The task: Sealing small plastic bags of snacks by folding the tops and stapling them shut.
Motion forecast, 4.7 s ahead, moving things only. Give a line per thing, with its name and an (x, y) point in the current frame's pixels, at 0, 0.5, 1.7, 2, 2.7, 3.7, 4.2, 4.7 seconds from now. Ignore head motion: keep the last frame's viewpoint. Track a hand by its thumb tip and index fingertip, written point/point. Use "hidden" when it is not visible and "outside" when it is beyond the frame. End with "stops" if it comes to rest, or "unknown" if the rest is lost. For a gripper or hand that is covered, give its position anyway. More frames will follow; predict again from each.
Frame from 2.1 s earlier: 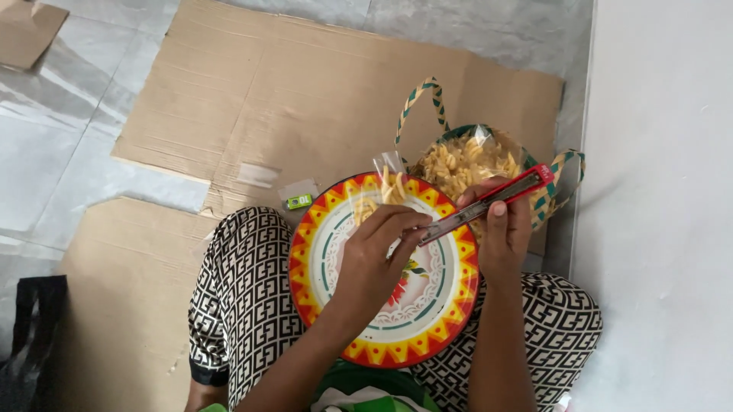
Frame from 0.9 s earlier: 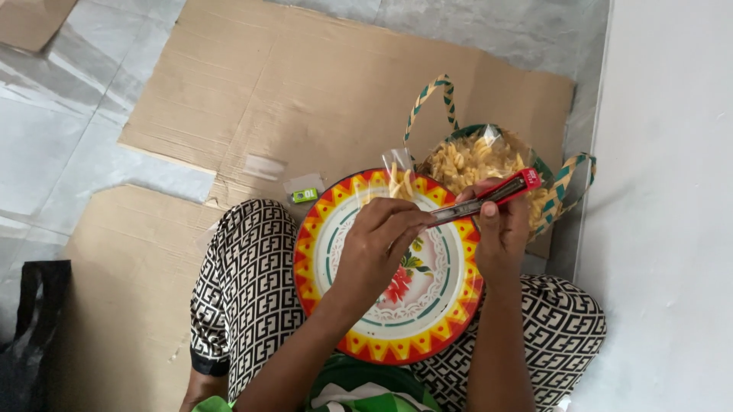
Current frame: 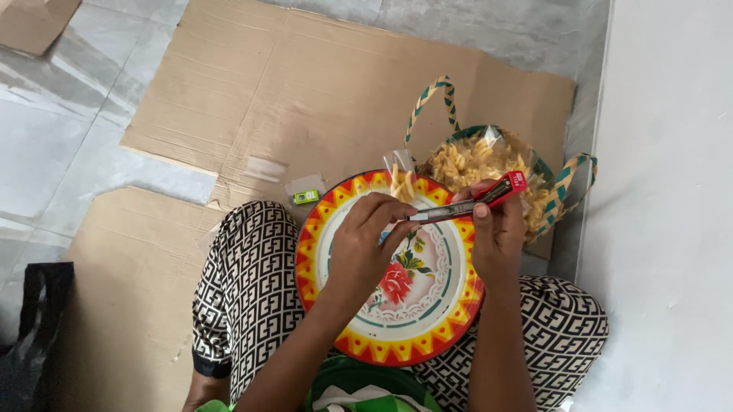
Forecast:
red stapler: (472, 205) (468, 205) (465, 208) (459, 209) (455, 212) (445, 222) (439, 221) (465, 231)
left hand: (414, 224)/(413, 212) (415, 224)/(410, 212) (419, 232)/(436, 218) (414, 231)/(422, 220) (422, 237)/(428, 218) (423, 234)/(421, 195) (413, 229)/(409, 196) (453, 248)/(437, 216)
right hand: (484, 205)/(475, 191) (481, 204)/(473, 188) (481, 209)/(479, 189) (476, 211)/(475, 189) (465, 214)/(472, 187) (466, 217)/(458, 204) (511, 244)/(475, 195) (507, 241)/(469, 204)

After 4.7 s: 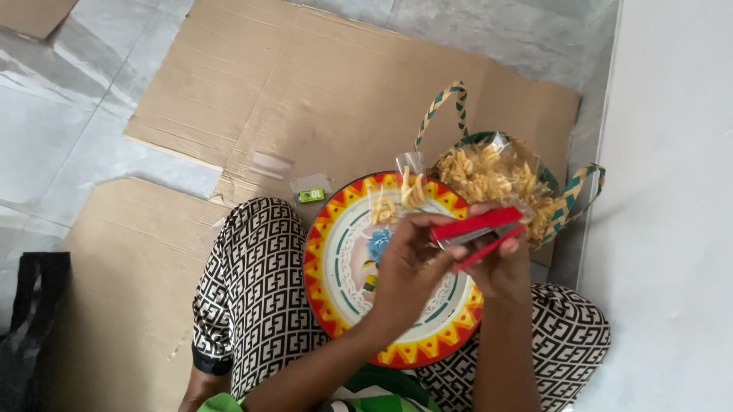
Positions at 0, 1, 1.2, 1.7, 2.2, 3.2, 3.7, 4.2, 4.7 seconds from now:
red stapler: (478, 233) (519, 226) (491, 232) (485, 235) (495, 231) (495, 234) (498, 222) (555, 250) (574, 285)
small clear snack bag: (383, 207) (419, 203) (445, 236) (431, 246) (458, 239) (454, 239) (462, 239) (496, 255) (516, 278)
left hand: (468, 251)/(452, 218) (407, 222)/(405, 216) (433, 238)/(431, 232) (448, 245)/(445, 233) (446, 235)/(442, 222) (440, 223)/(431, 211) (445, 236)/(451, 223) (465, 264)/(477, 256) (479, 296)/(484, 282)
right hand: (518, 245)/(480, 207) (516, 212)/(504, 194) (454, 234)/(458, 212) (452, 234)/(452, 228) (461, 222)/(459, 223) (461, 220)/(464, 226) (495, 204)/(480, 216) (627, 257)/(561, 231) (634, 327)/(586, 265)

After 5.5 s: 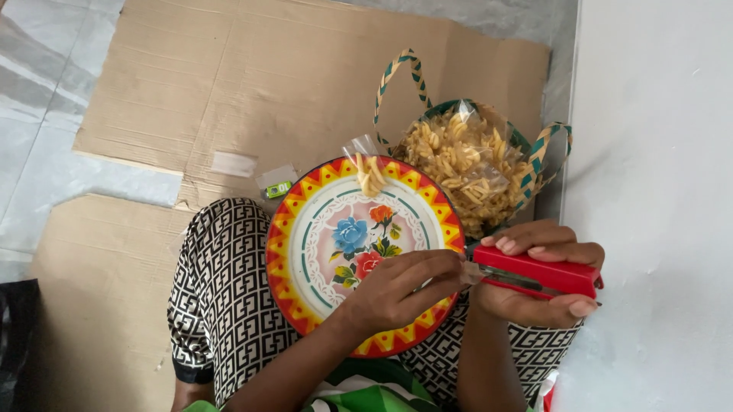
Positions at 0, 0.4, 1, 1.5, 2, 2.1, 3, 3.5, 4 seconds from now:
red stapler: (533, 272) (533, 273) (533, 260) (565, 253) (515, 266) (513, 266) (518, 257) (502, 219) (533, 204)
small clear snack bag: (470, 272) (470, 275) (474, 272) (461, 248) hidden hidden hidden (437, 236) (491, 175)
left hand: (454, 288)/(456, 280) (457, 292)/(465, 280) (459, 281)/(472, 278) (443, 265)/(450, 256) (455, 270)/(469, 264) (455, 270)/(470, 265) (459, 273)/(469, 267) (424, 239)/(428, 230) (293, 184)/(308, 184)
right hand: (589, 316)/(545, 253) (594, 307)/(543, 255) (580, 254)/(535, 245) (634, 280)/(576, 232) (566, 288)/(523, 250) (564, 285)/(519, 250) (542, 233)/(505, 242) (506, 192)/(491, 195) (520, 177)/(525, 177)

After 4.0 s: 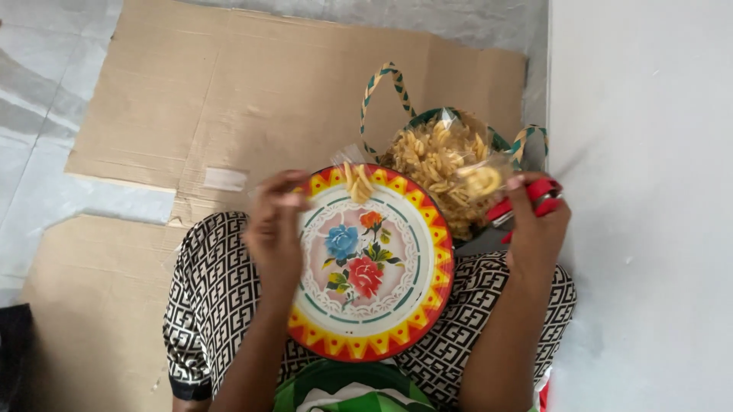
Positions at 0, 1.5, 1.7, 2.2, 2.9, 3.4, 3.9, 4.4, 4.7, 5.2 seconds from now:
red stapler: (525, 206) (494, 191) (494, 192) (457, 214) (451, 214) (445, 217) (446, 217) (449, 211) stops
small clear snack bag: (356, 179) (356, 179) (363, 188) (408, 228) (405, 226) (398, 225) (401, 220) (401, 226) (407, 225) (402, 229)
left hand: (292, 194)/(307, 194) (337, 182)/(325, 173) (360, 174)/(351, 171) (398, 217)/(395, 209) (393, 209)/(402, 201) (385, 207)/(387, 204) (389, 210)/(387, 207) (385, 208)/(389, 196) (391, 214)/(391, 205) (399, 214)/(392, 211)
right hand: (512, 180)/(516, 181) (478, 181)/(477, 177) (474, 177)/(473, 174) (420, 207)/(423, 196) (420, 211)/(422, 210) (414, 214)/(416, 213) (414, 212)/(417, 213) (423, 202)/(425, 204) (423, 197)/(425, 201) (418, 200)/(420, 203)

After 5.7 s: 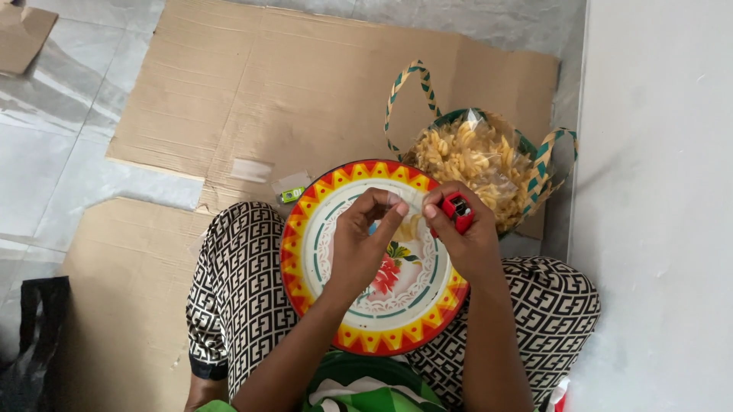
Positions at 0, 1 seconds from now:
red stapler: (456, 213) (485, 244)
small clear snack bag: (410, 223) (420, 236)
left hand: (406, 209)/(404, 209) (413, 251)/(416, 223)
right hand: (428, 205)/(430, 205) (453, 234)/(445, 219)

